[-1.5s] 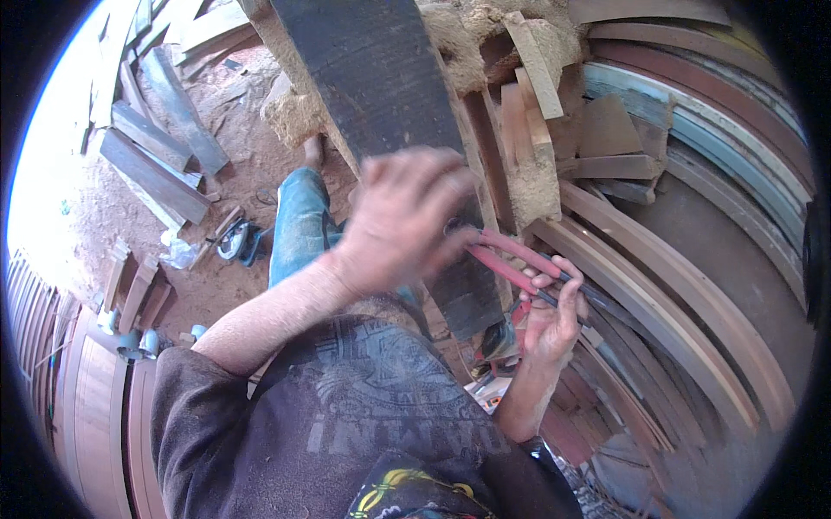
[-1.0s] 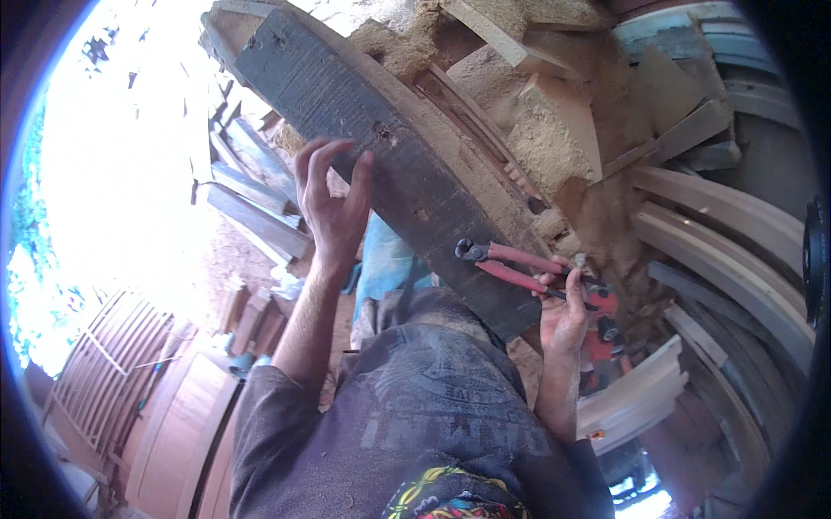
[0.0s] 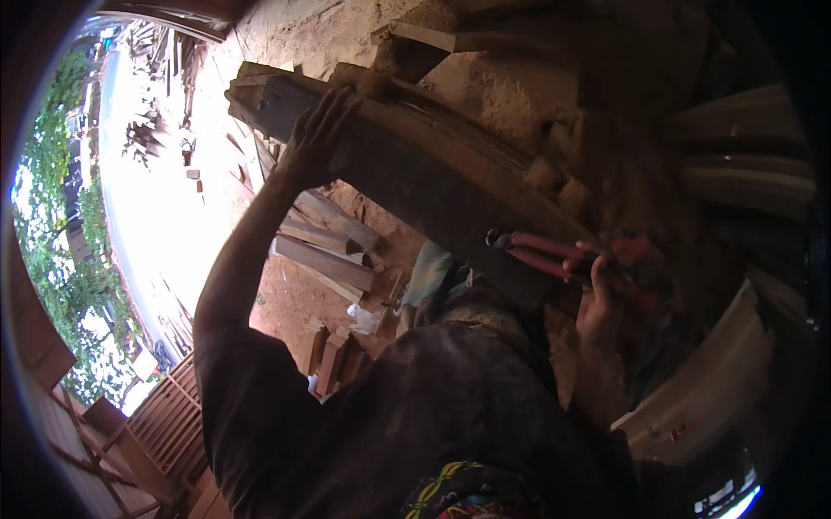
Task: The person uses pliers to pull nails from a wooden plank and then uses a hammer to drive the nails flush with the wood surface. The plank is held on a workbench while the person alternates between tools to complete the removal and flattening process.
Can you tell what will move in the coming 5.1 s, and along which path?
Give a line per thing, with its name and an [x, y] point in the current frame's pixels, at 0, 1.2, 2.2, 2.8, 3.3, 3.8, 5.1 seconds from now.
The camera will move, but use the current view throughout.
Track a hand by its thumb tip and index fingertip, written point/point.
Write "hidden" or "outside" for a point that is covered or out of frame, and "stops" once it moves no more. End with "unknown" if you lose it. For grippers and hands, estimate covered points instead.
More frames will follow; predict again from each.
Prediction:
dark wooden plank: [396, 175] [412, 170] [408, 168] [422, 164] [420, 173] [413, 162] [341, 202]
red-handled pliers: [545, 253] [527, 203] [536, 203] [550, 194] [562, 204] [581, 199] [440, 184]
left hand: [344, 159]/[355, 101] [380, 264]/[373, 231] [381, 269]/[422, 258] [431, 281]/[419, 257] [494, 262]/[479, 254] [517, 250]/[471, 235] [491, 231]/[420, 195]
right hand: [604, 255]/[580, 244] [552, 177]/[551, 173] [545, 166]/[563, 170] [573, 166]/[572, 163] [592, 186]/[577, 175] [615, 184]/[598, 171] [427, 185]/[431, 145]

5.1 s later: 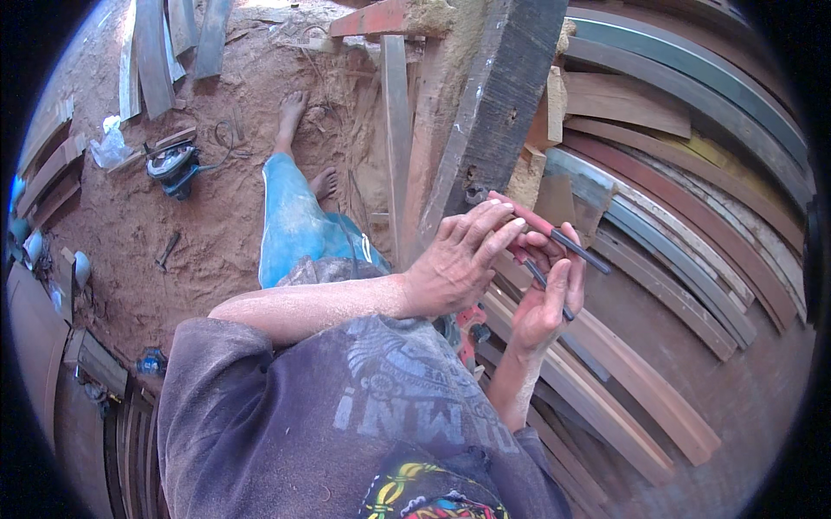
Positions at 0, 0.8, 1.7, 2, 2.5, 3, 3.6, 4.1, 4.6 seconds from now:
red-handled pliers: [535, 236] [538, 224] [538, 156] [547, 185] [558, 229] [548, 220] [525, 200] [482, 131] [493, 77]
left hand: [483, 265]/[517, 220] [507, 248]/[533, 180] [545, 152]/[529, 134] [546, 108]/[541, 65] [541, 222]/[550, 209] [540, 221]/[550, 187] [522, 205]/[523, 167] [500, 147]/[495, 115] [491, 108]/[487, 82]
right hand: [570, 261]/[565, 224] [560, 248]/[562, 205] [614, 101]/[580, 128] [582, 47]/[558, 78] [611, 243]/[597, 211] [571, 244]/[598, 195] [535, 210]/[561, 177] [466, 97]/[482, 128] [503, 45]/[498, 66]

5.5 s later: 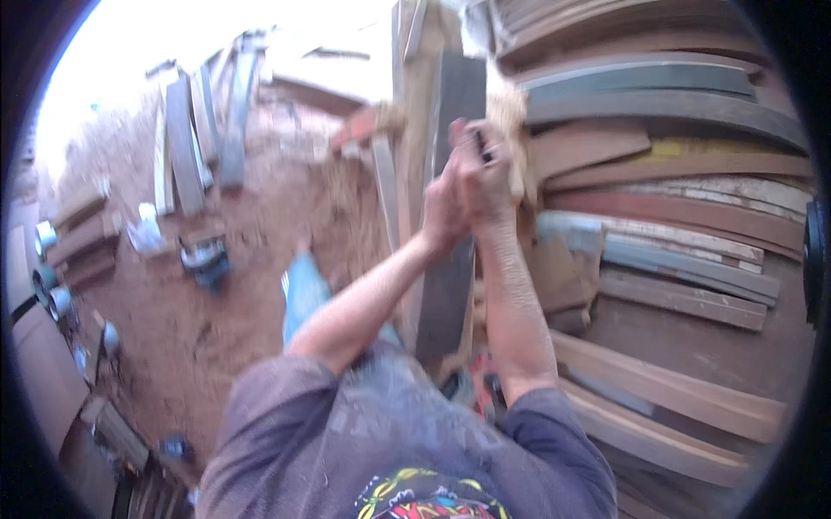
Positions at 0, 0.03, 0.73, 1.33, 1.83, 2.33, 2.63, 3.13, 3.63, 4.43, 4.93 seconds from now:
dark wooden plank: [448, 169] [448, 169] [448, 169] [442, 210] [411, 217] [449, 234] [446, 231] [450, 234] [448, 240] [411, 202] [412, 182]
red-handled pliers: [478, 149] [491, 163] [515, 267] [452, 295] [463, 298] [467, 304] [453, 310] stops
left hand: [484, 184]/[469, 147] [487, 195]/[477, 161] [503, 276]/[514, 252] [421, 316]/[396, 299] [369, 312]/[344, 288] [363, 332]/[374, 273] [355, 332]/[368, 270] [336, 328]/[359, 260] [315, 317]/[352, 249] [311, 281]/[343, 226] [306, 268]/[325, 198]
right hand: [461, 127]/[453, 143] [474, 140]/[466, 150] [550, 270]/[533, 251] [443, 323]/[449, 313] [438, 316]/[441, 320] [439, 317]/[439, 323] [422, 324]/[425, 331] [427, 338]/[441, 340] [438, 353]/[449, 348] [461, 444]/[462, 447] [418, 433]/[436, 440]

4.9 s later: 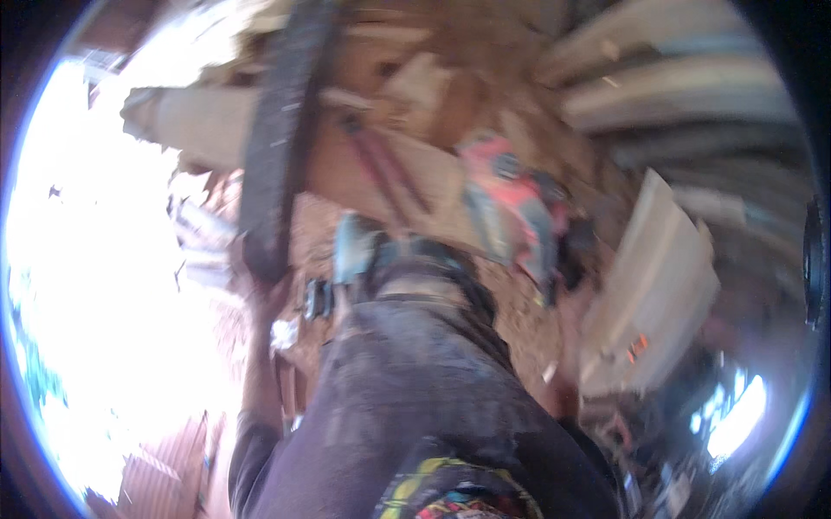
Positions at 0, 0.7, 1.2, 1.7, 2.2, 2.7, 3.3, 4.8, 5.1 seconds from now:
dark wooden plank: [283, 123] [289, 138] [270, 166] [271, 155] [267, 151] [262, 135] [268, 137] [265, 164] [239, 160]
hatchet-style hammer: hidden [531, 110] [298, 136] [297, 124] [302, 159] [305, 148] [305, 151] [609, 219] [610, 246]
left hand: [291, 267]/[233, 237] [294, 277]/[237, 230] [296, 278]/[239, 227] [296, 274]/[239, 226] [297, 272]/[241, 225] [300, 267]/[241, 223] [294, 271]/[239, 221] [300, 218]/[264, 201] [306, 234]/[338, 179]
right hand: [556, 268]/[583, 257] [524, 110]/[516, 98] [291, 160]/[313, 163] [275, 162]/[298, 162] [282, 181]/[296, 171] [298, 163]/[314, 163] [302, 181]/[320, 182] [597, 226]/[595, 234] [596, 249]/[592, 257]

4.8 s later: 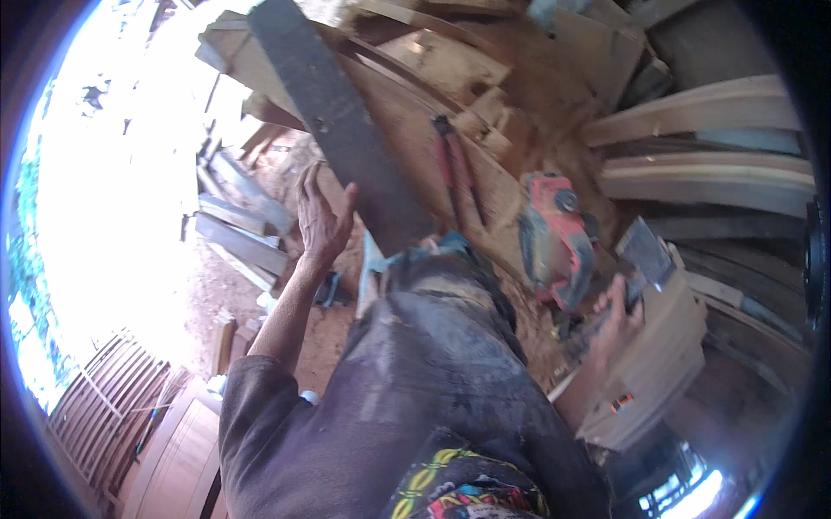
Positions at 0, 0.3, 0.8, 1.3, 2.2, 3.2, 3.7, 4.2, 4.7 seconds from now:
dark wooden plank: [344, 130] [327, 115] [346, 143] [346, 133] [328, 122] stops
red-handled pliers: [454, 169] [454, 169] [454, 169] [454, 169] [472, 202] [450, 190] [432, 180] stops
hatchet-style hammer: [634, 272] [627, 298] [620, 290] [593, 312] [592, 311] [457, 149] [540, 131] [542, 152] [524, 99]
yellow-and-black screwdriver: hidden [561, 325] [561, 325] [561, 325] hidden [503, 187] [285, 77] [306, 71] [323, 68]
left hand: [358, 193]/[327, 165] [357, 211]/[410, 169] [408, 249]/[444, 205] [386, 208]/[418, 149] [462, 196]/[477, 168] [427, 272]/[438, 212] [268, 63]/[277, 74] [309, 61]/[311, 80] [333, 54]/[326, 71]
right hand: [624, 276]/[618, 284] [615, 298]/[609, 305] [606, 292]/[604, 291] [579, 314]/[586, 318] [574, 311]/[585, 315] [460, 173]/[459, 175] [463, 128]/[496, 114] [479, 164]/[501, 168] [458, 137]/[476, 128]

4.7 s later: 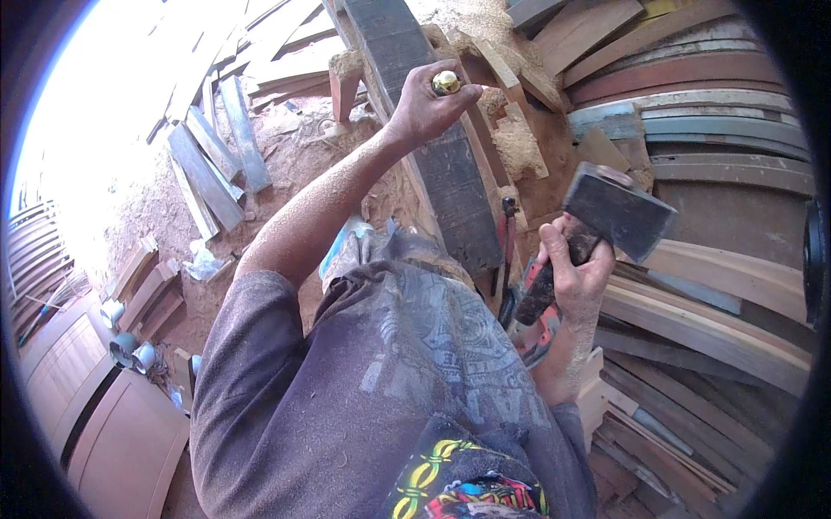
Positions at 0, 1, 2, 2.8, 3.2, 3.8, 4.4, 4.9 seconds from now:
hatchet-style hammer: [600, 227] [724, 108] [518, 57] [447, 59] [550, 117] [505, 200] stops
yellow-and-black screwdriver: [445, 84] [429, 92] [422, 95] [427, 101] [425, 99] [446, 242] [383, 67] [366, 122]
left hand: [481, 88]/[459, 94] [460, 93]/[441, 102] [448, 102]/[429, 108] [461, 99]/[445, 110] [455, 100]/[436, 113] [470, 212]/[448, 207] [445, 42]/[425, 65] [412, 92]/[395, 115]

